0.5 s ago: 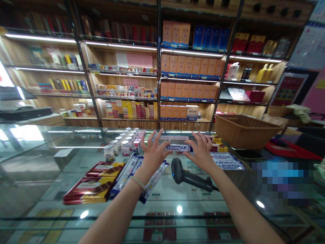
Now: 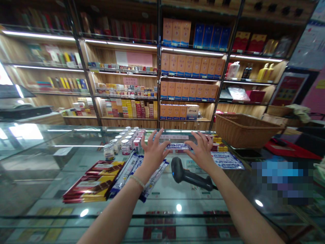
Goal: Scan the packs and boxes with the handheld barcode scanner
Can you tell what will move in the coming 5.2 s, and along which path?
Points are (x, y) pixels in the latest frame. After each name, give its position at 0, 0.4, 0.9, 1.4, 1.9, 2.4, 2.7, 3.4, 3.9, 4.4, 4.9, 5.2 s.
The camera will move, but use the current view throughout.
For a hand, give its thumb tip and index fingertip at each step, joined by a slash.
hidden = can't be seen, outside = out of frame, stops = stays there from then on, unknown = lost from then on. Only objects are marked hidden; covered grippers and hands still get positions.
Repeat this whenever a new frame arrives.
right hand: (185, 149)/(185, 144) (186, 148)/(185, 147) (186, 147)/(186, 147) (185, 147)/(185, 148) (183, 151)/(185, 142) (184, 150)/(185, 145) (183, 151)/(182, 144) (182, 183)/(186, 168) (185, 177)/(185, 170) (187, 180)/(187, 170) (189, 179)/(189, 170) (190, 178)/(188, 169)

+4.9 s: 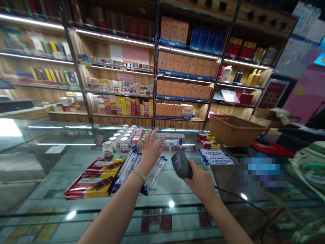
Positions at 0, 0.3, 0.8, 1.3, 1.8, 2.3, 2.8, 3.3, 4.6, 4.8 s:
right hand: (187, 174)/(186, 166) (187, 173)/(185, 165) (183, 172)/(183, 165) (180, 174)/(182, 167) (191, 159)/(189, 145) (179, 145)/(179, 136) (179, 149)/(179, 142) (182, 146)/(181, 144) (180, 149)/(182, 142) (180, 148)/(182, 143)

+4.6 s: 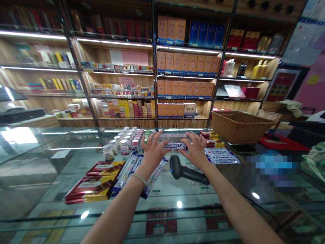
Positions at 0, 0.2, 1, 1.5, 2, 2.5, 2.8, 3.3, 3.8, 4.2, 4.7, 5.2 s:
long blue and white candy pack: (175, 146) (175, 145) (177, 142) (198, 135) (224, 142) (228, 153) (228, 156) (227, 158) (227, 165) stops
left hand: (168, 149)/(167, 144) (168, 148)/(168, 144) (166, 145)/(164, 140) (185, 140)/(182, 135) (210, 146)/(208, 141) (214, 157)/(215, 152) (214, 159)/(216, 155) (213, 160)/(215, 155) (214, 161)/(216, 150) (215, 159)/(213, 146) (199, 151)/(197, 140) (172, 152)/(170, 141)
right hand: (180, 150)/(182, 142) (180, 149)/(182, 143) (187, 143)/(188, 137) (208, 136)/(209, 130) (233, 143)/(232, 138) (235, 158)/(235, 152) (236, 159)/(235, 155) (236, 160)/(234, 155) (235, 161)/(231, 150) (231, 159)/(229, 147) (210, 154)/(208, 141) (184, 154)/(181, 141)

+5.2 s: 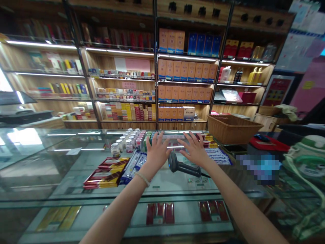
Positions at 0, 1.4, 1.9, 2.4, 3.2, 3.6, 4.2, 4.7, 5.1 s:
long blue and white candy pack: hidden (149, 160) (149, 161) (149, 155) (157, 145) (167, 142) (172, 136) (172, 139) (172, 140)
left hand: (170, 149)/(169, 140) (144, 166)/(142, 162) (143, 167)/(143, 165) (142, 159)/(143, 158) (148, 150)/(147, 147) (155, 147)/(156, 143) (165, 140)/(163, 135) (165, 142)/(164, 136) (165, 143)/(165, 141)
right hand: (180, 151)/(178, 140) (158, 156)/(154, 150) (158, 157)/(154, 155) (158, 154)/(157, 152) (166, 146)/(165, 141) (174, 144)/(174, 139) (180, 138)/(179, 135) (179, 142)/(179, 138) (179, 144)/(179, 140)

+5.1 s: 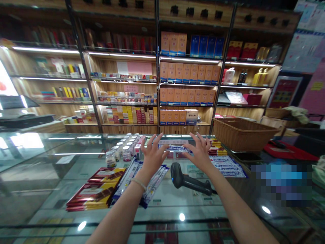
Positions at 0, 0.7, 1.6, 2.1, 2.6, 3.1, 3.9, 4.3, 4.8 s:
black handheld barcode scanner: (186, 180) (186, 180) (186, 180) (186, 180) (186, 180) (186, 180) (185, 180) (190, 172) (188, 174)
right hand: (184, 152)/(184, 147) (184, 151)/(184, 150) (184, 150)/(183, 152) (183, 154)/(183, 149) (183, 154)/(183, 149) (184, 163)/(183, 151) (184, 184)/(184, 178) (191, 178)/(191, 167) (187, 181)/(189, 174)

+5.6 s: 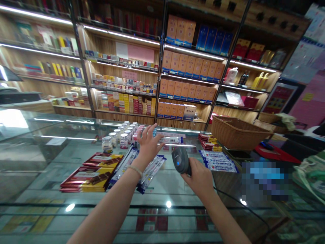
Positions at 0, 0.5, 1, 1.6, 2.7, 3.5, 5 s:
black handheld barcode scanner: (185, 166) (182, 169) (181, 172) stops
long blue and white candy pack: (171, 140) (171, 140) (172, 140) (172, 139) (174, 145) (174, 142) (195, 140)
left hand: (163, 143)/(162, 138) (163, 144)/(163, 138) (163, 144)/(163, 139) (162, 143)/(163, 138) (167, 144)/(166, 142) (167, 144)/(167, 139) (187, 143)/(183, 138)
right hand: (184, 169)/(186, 163) (180, 172)/(183, 167) (179, 180)/(181, 169) (180, 144)/(181, 131) (181, 144)/(181, 143) (183, 143)/(182, 145) (205, 143)/(205, 138)

